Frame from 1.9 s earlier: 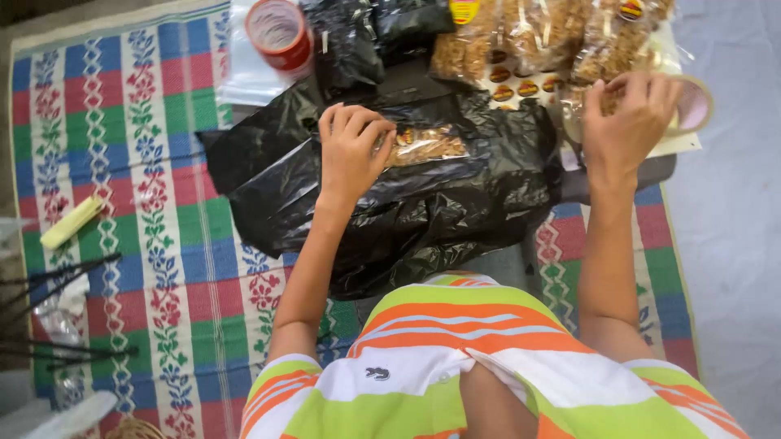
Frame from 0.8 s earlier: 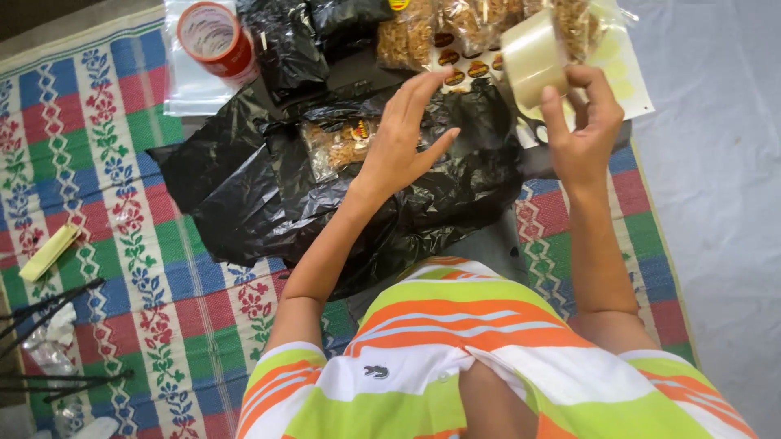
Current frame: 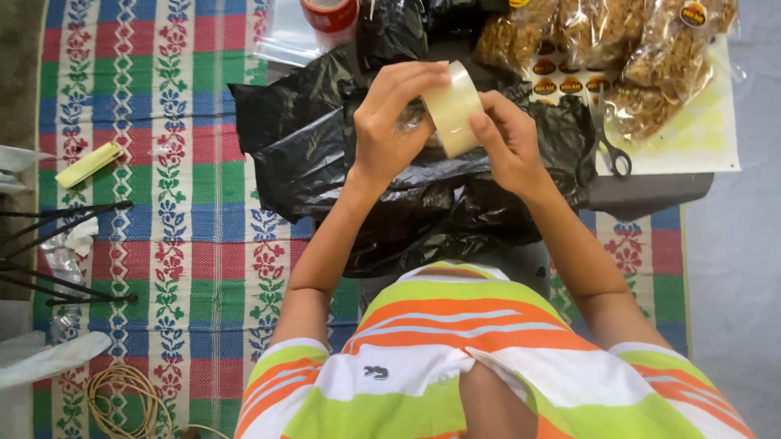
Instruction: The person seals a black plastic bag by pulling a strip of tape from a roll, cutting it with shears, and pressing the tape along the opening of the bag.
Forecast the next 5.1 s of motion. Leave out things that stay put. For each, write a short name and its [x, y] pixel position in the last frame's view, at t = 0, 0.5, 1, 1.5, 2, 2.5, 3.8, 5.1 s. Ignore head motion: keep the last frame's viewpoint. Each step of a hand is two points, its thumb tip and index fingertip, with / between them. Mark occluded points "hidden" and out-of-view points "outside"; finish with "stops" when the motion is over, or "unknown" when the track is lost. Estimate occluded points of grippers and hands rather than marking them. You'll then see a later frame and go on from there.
roll of clear packing tape: [450, 109] [458, 102] [463, 106] [461, 89] [479, 99] [476, 92] [469, 66] [453, 76]
left hand: [438, 93]/[444, 80] [433, 85]/[438, 57] [438, 90]/[457, 73] [430, 82]/[433, 53] [455, 91]/[461, 73] [450, 99]/[448, 53] [448, 76]/[468, 22] [447, 65]/[451, 30]
right hand: [478, 117]/[458, 107] [480, 119]/[481, 93] [471, 129]/[470, 96] [490, 121]/[499, 114] [475, 124]/[486, 89] [490, 114]/[509, 81] [490, 80]/[506, 74] [462, 85]/[444, 43]

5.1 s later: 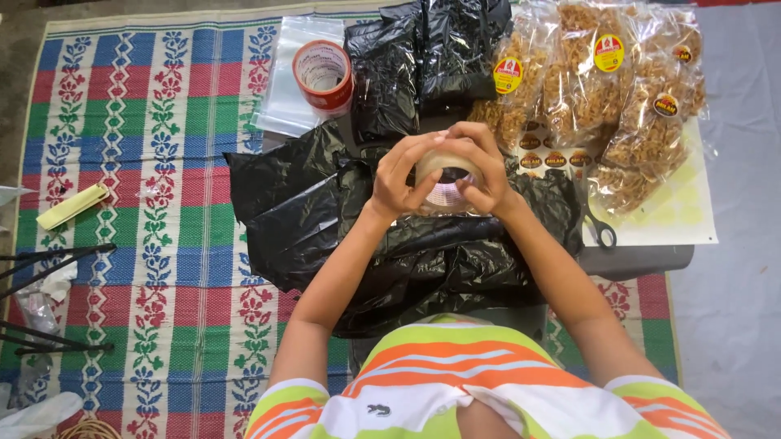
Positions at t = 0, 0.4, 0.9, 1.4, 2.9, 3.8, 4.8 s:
roll of clear packing tape: [448, 176] [465, 160] [461, 163] [448, 179] [468, 157] [472, 142] [463, 149]
left hand: [442, 169]/[445, 138] [449, 179]/[456, 136] [462, 179]/[462, 126] [444, 171]/[451, 148] [461, 189]/[462, 123] [450, 167]/[455, 134] [451, 166]/[448, 145]
right hand: [456, 180]/[438, 142] [492, 159]/[472, 125] [468, 161]/[466, 123] [469, 174]/[451, 150] [494, 135]/[482, 116] [489, 127]/[485, 110] [479, 131]/[466, 111]

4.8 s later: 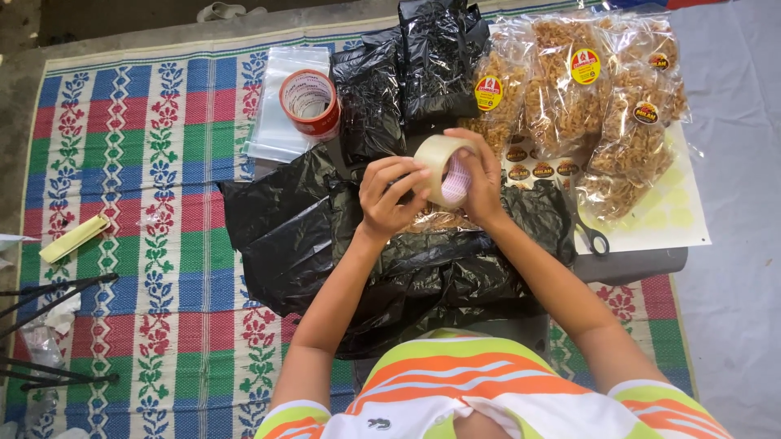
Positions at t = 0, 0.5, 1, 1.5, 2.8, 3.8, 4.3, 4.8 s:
roll of clear packing tape: [445, 171] [434, 167] [421, 166] [429, 165] [442, 186] stops
left hand: [433, 189]/[429, 168] [425, 202]/[425, 153] [400, 190]/[405, 135] [442, 205]/[417, 144] [426, 177]/[435, 157] stops
right hand: [461, 151]/[447, 133] [449, 165]/[442, 138] [418, 207]/[424, 179] [446, 183]/[442, 177] [447, 209]/[455, 176] [454, 207]/[464, 191] stops

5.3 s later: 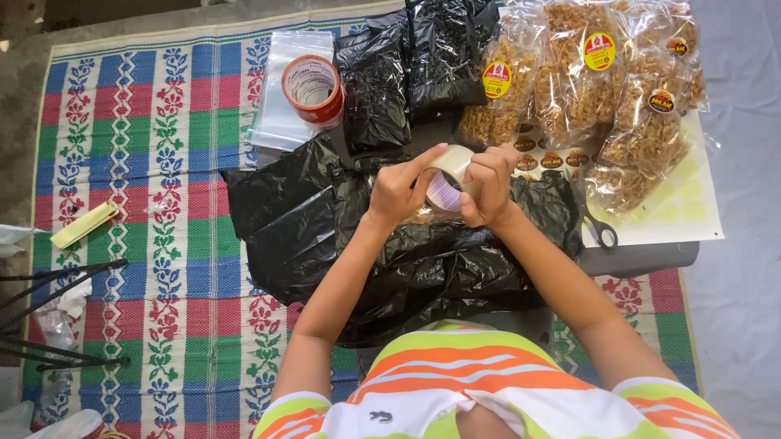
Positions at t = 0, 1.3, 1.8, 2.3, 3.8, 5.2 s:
right hand: [462, 198]/[468, 180] [467, 197]/[471, 167] [468, 199]/[478, 183] [472, 194]/[474, 169] [494, 181]/[475, 157] [486, 182]/[479, 173]

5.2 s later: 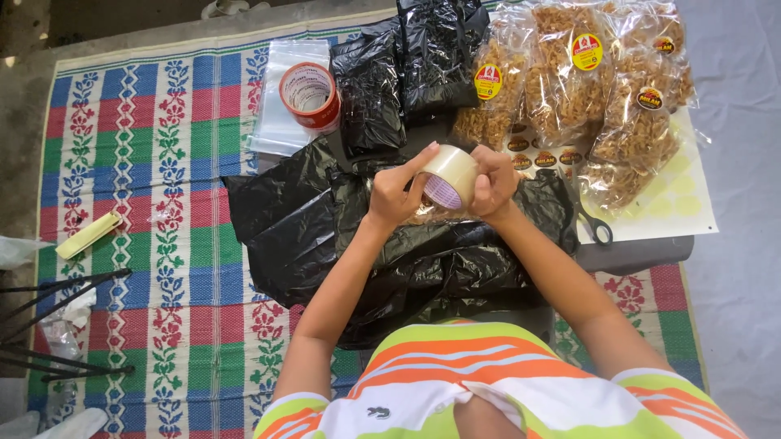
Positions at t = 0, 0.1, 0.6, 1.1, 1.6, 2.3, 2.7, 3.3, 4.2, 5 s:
roll of clear packing tape: [448, 177] [448, 175] [414, 170] [411, 171] [412, 173] [411, 167] [417, 170] [410, 156] [431, 196] [436, 178]
left hand: [430, 170]/[440, 147] [429, 169]/[441, 145] [394, 148]/[406, 133] [393, 151]/[404, 137] [387, 147]/[404, 135] [389, 143]/[397, 128] [395, 144]/[407, 132] [392, 138]/[396, 140] [442, 163]/[435, 160] [431, 167]/[433, 173]
right hand: [481, 179]/[473, 170] [477, 177]/[471, 158] [433, 173]/[437, 161] [433, 165]/[435, 163] [436, 167]/[436, 168] [427, 167]/[425, 139] [436, 166]/[434, 161] [447, 170]/[445, 169] [452, 160]/[450, 141] [423, 169]/[444, 123]

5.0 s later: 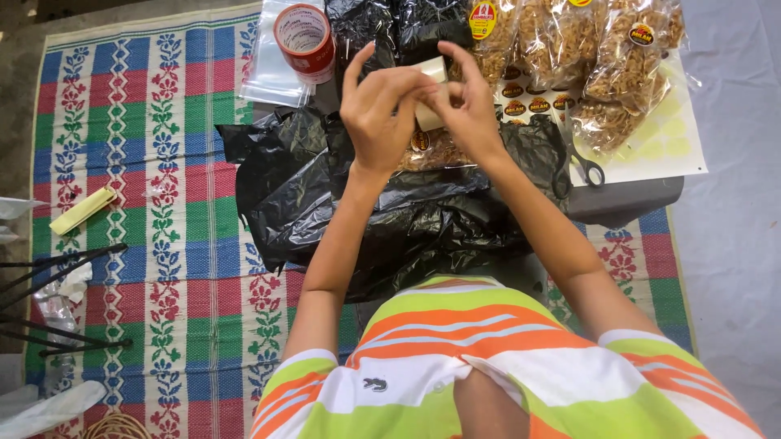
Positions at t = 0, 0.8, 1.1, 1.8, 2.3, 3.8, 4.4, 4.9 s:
roll of clear packing tape: [430, 95] [425, 89] [425, 84] [437, 81] [444, 87] [436, 91] stops
black-handled scissors: [576, 156] [576, 156] [576, 156] [576, 156] [584, 151] [476, 72] [475, 64] [470, 69]
left hand: [424, 74]/[426, 78] [416, 45]/[416, 45] [414, 36]/[416, 38] [432, 31]/[433, 29] [448, 31]/[447, 33] [442, 31]/[448, 33] [437, 21]/outside [414, 18]/outside
right hand: [417, 92]/[438, 44] [418, 91]/[435, 48] [482, 91]/[492, 88] [581, 161]/[589, 152] [562, 169]/[585, 177] [497, 90]/[482, 60] [491, 68]/[484, 63] [495, 91]/[481, 61]

